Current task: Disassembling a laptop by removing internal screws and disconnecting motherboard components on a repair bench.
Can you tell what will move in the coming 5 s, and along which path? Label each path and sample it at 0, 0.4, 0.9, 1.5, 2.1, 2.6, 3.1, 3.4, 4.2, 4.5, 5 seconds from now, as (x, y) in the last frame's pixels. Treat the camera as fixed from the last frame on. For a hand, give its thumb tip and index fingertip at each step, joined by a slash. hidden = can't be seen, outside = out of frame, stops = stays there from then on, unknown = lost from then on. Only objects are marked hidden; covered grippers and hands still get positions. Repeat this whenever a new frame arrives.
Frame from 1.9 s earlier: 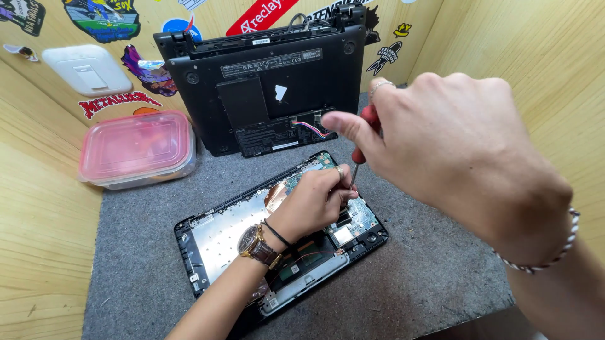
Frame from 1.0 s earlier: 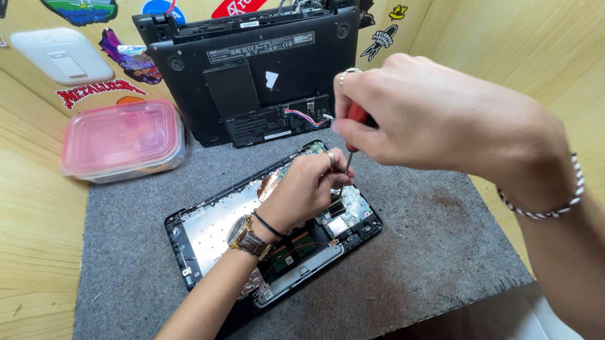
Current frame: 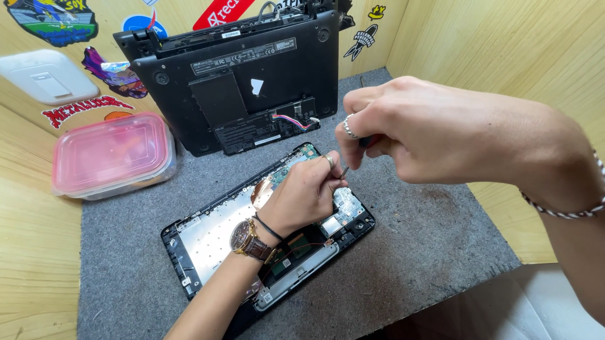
red-handled screwdriver: (363, 144) (351, 142) (340, 133) (351, 135) (332, 128) (390, 110) (442, 93) (461, 86) (282, 92) (276, 96) (282, 97)
left hand: (336, 178)/(335, 182) (348, 188)/(328, 190) (352, 185)/(333, 178) (349, 185)/(321, 180) (350, 184)/(317, 183) (335, 184)/(335, 189) (327, 169)/(304, 188) (373, 206)/(382, 160) (294, 156)/(295, 152) (283, 154)/(285, 151) (288, 149)/(290, 138)
right hand: (397, 134)/(360, 173) (354, 116)/(383, 134) (323, 152)/(316, 120) (323, 141)/(322, 120) (321, 142)/(317, 118) unknown

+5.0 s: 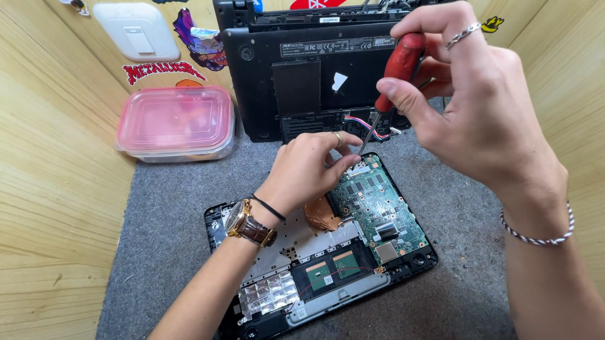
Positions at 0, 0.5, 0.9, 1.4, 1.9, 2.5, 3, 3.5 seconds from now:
red-handled screwdriver: (384, 102) (285, 4) (304, 22) (331, 31) (460, 166) (449, 174) (449, 179) (447, 187)
left hand: (357, 159)/(360, 147) (291, 81)/(315, 91) (299, 81)/(323, 98) (319, 95)/(339, 114) (390, 220)/(396, 227) (396, 235)/(396, 237) (396, 236)/(397, 240) (396, 241)/(390, 242)
right hand: (384, 84)/(403, 37) (376, 141)/(383, 81) (352, 232)/(346, 196) (368, 208)/(355, 191) (434, 170)/(435, 176) (424, 180)/(424, 194) (427, 185)/(428, 196) (423, 196)/(425, 207)

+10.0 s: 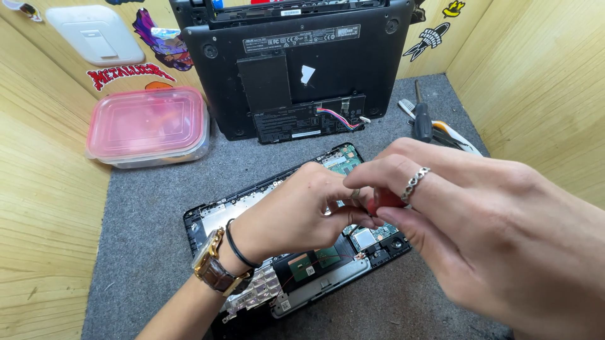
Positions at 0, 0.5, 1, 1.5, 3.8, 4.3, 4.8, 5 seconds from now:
red-handled screwdriver: (380, 202) (382, 195) (395, 198) (402, 204) hidden hidden (533, 176) (455, 122)
left hand: (371, 218)/(366, 221) (386, 228)/(358, 209) (389, 241)/(359, 219) (386, 233)/(359, 210) (356, 255)/(359, 217) (358, 237)/(345, 230) (350, 245)/(339, 243) (356, 229)/(323, 223)
right hand: (519, 208)/(512, 173) (354, 214)/(373, 157) (363, 208)/(382, 161) (366, 203)/(385, 165) unknown

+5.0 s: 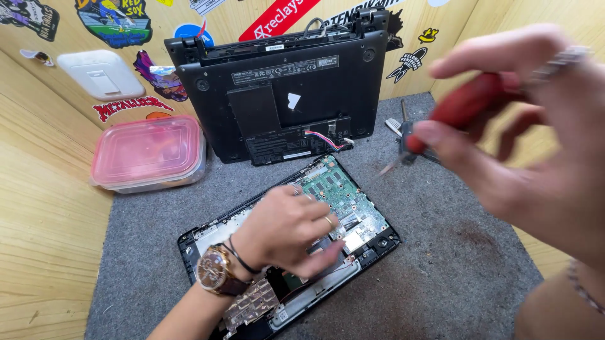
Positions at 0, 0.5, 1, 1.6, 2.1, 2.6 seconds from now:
red-handled screwdriver: (421, 140) (351, 107) (349, 110) (360, 136) (352, 138) (359, 122)
open laptop chassis with green motherboard: (288, 247) (294, 251) (294, 256) (294, 289) stops
left hand: (343, 242)/(312, 237) (288, 198)/(289, 184) (298, 204)/(288, 196) (310, 219)/(293, 221) stops
right hand: (435, 119)/(451, 65) (352, 94)/(356, 59) (350, 103)/(350, 69) (360, 123)/(356, 87) (352, 127)/(346, 89) (353, 98)/(360, 69)

